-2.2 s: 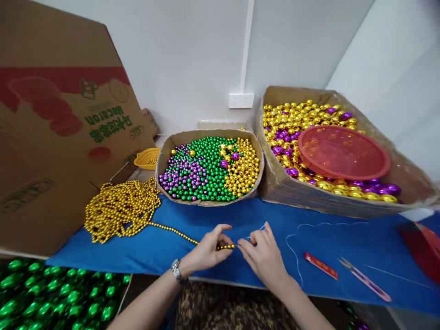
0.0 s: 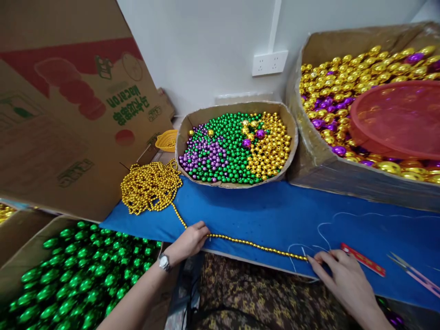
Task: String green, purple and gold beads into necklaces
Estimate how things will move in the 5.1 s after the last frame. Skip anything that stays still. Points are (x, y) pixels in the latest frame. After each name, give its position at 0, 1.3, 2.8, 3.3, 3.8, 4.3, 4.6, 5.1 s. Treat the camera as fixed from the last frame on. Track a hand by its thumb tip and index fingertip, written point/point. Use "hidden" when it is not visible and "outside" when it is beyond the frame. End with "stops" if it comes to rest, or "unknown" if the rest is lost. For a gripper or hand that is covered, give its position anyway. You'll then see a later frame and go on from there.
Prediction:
long gold bead string: (151, 187) (166, 180) (155, 188) (169, 193) stops
short gold bead strand on thread: hidden (376, 204) (408, 207) (411, 207) (396, 205) (403, 206) (402, 206) (352, 196)
pink thread snips: (416, 275) (416, 275) (293, 210) outside outside outside outside (423, 282)
left hand: (207, 235)/(211, 239) (193, 193)/(193, 194) (228, 199)/(228, 199) (371, 274)/(421, 302) (406, 307)/(397, 306) (416, 314)/(415, 316) (430, 303)/(418, 301) (332, 183)/(326, 180)
right hand: (310, 258)/(315, 261) (410, 231)/(410, 223) (290, 213)/(291, 208) outside outside outside outside (435, 269)/(437, 258)

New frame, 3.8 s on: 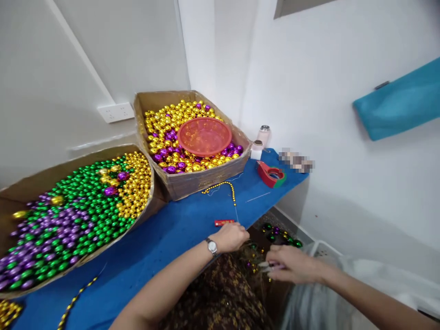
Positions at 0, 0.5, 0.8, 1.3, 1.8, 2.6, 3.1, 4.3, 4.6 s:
short gold bead strand on thread: (225, 183) (227, 183) (225, 183) (203, 193) (197, 201) stops
pink thread snips: (272, 267) (261, 240) (262, 232) (242, 218) stops
long beading needle: (258, 197) (258, 197) (258, 197) (265, 193) (245, 205) (191, 234) (190, 234) (191, 236) (190, 241)
left hand: (244, 239)/(243, 242) (246, 239)/(247, 240) (242, 229)/(242, 232) (168, 200)/(169, 198) (179, 231)/(185, 232) (179, 239)/(185, 234) (179, 239)/(185, 234) (178, 231)/(184, 234) (182, 231)/(181, 237)
right hand: (271, 272)/(274, 269) (259, 243)/(263, 244) (260, 234)/(262, 234) (247, 206)/(246, 200) (240, 202)/(238, 202) (194, 241)/(191, 244) (194, 241)/(191, 244) (193, 239)/(191, 243) (192, 244)/(191, 250)

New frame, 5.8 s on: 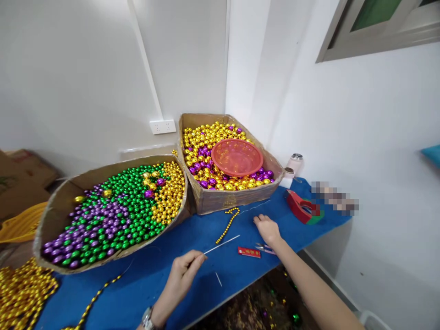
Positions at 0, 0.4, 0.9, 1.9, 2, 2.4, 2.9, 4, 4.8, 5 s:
short gold bead strand on thread: (230, 221) (211, 234) (200, 247) (211, 225) stops
long beading needle: (221, 245) (174, 227) (211, 236) (191, 224) (186, 225) (169, 243) (171, 242) (171, 240) hidden hidden
left hand: (203, 257)/(207, 262) (155, 251)/(165, 255) (178, 257)/(185, 266) (153, 234)/(157, 235) (154, 235)/(156, 235) (140, 227)/(147, 223) (142, 232)/(148, 225) (142, 225)/(149, 221) (143, 227)/(152, 225) (140, 215)/(147, 210)
right hand: (253, 223)/(254, 218) (277, 257)/(277, 261) (211, 245)/(202, 237) (193, 236)/(188, 236) (191, 241)/(186, 240) (184, 257)/(177, 257) (187, 254)/(180, 254) (190, 249)/(185, 249) unknown

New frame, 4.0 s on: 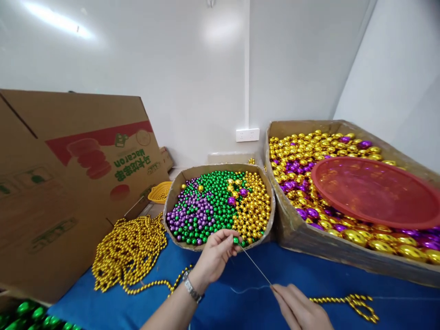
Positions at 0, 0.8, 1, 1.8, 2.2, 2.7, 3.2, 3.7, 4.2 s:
long beading needle: (256, 266) hidden hidden (248, 253) (250, 261) (252, 267) (249, 257) (241, 259) (243, 262)
small green bead: (236, 241) (235, 242) (241, 249) (261, 271) (263, 278) (261, 279) (266, 281) (260, 283) (262, 285)
gold oval bead: hidden hidden hidden (222, 212) (230, 229) (237, 246) (255, 266) (248, 268) (249, 270)
left hand: (234, 235)/(238, 233) (235, 239)/(241, 239) (231, 222)/(235, 219) (220, 210)/(221, 205) (227, 228)/(228, 223) (242, 251)/(238, 239) (207, 224)/(211, 219) (225, 236)/(227, 232) (232, 244)/(233, 241)

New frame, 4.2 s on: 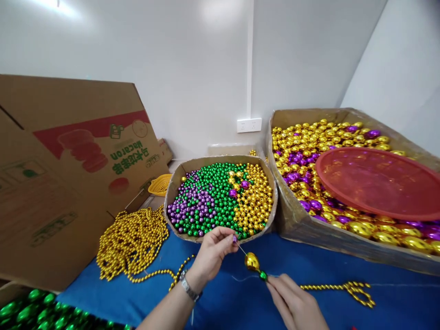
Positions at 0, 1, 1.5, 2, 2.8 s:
long beading needle: (245, 253) (236, 268) (231, 274) (228, 269) (230, 284)
small green bead: (263, 275) (281, 291) (291, 300) stops
gold oval bead: (252, 262) hidden hidden (280, 301) (280, 301)
large green oval bead: hidden hidden hidden (56, 326) (208, 252)
right hand: (272, 284)/(261, 277) (260, 286)/(249, 281) (256, 293)/(246, 289) (255, 294)/(240, 282) (263, 316)/(247, 305)

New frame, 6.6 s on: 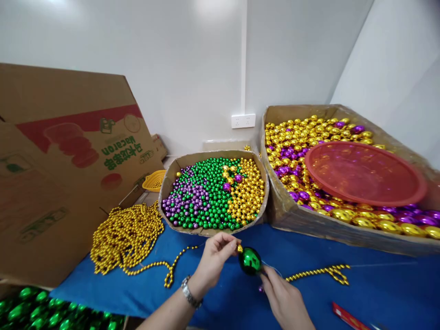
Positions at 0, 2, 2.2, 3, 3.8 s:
short gold bead strand on thread: (323, 271) hidden (300, 261) (312, 267) (312, 267)
long beading needle: (263, 270) hidden (351, 256) (251, 240) (249, 253)
small gold bead: (240, 248) hidden hidden (253, 284) (253, 284)
magenta oval bead: (226, 187) (226, 187) (226, 187) (229, 216) (230, 237)
left hand: (238, 242)/(238, 242) (257, 281)/(265, 257) (257, 278)/(266, 258) (225, 212)/(228, 206) (235, 240)/(228, 223)

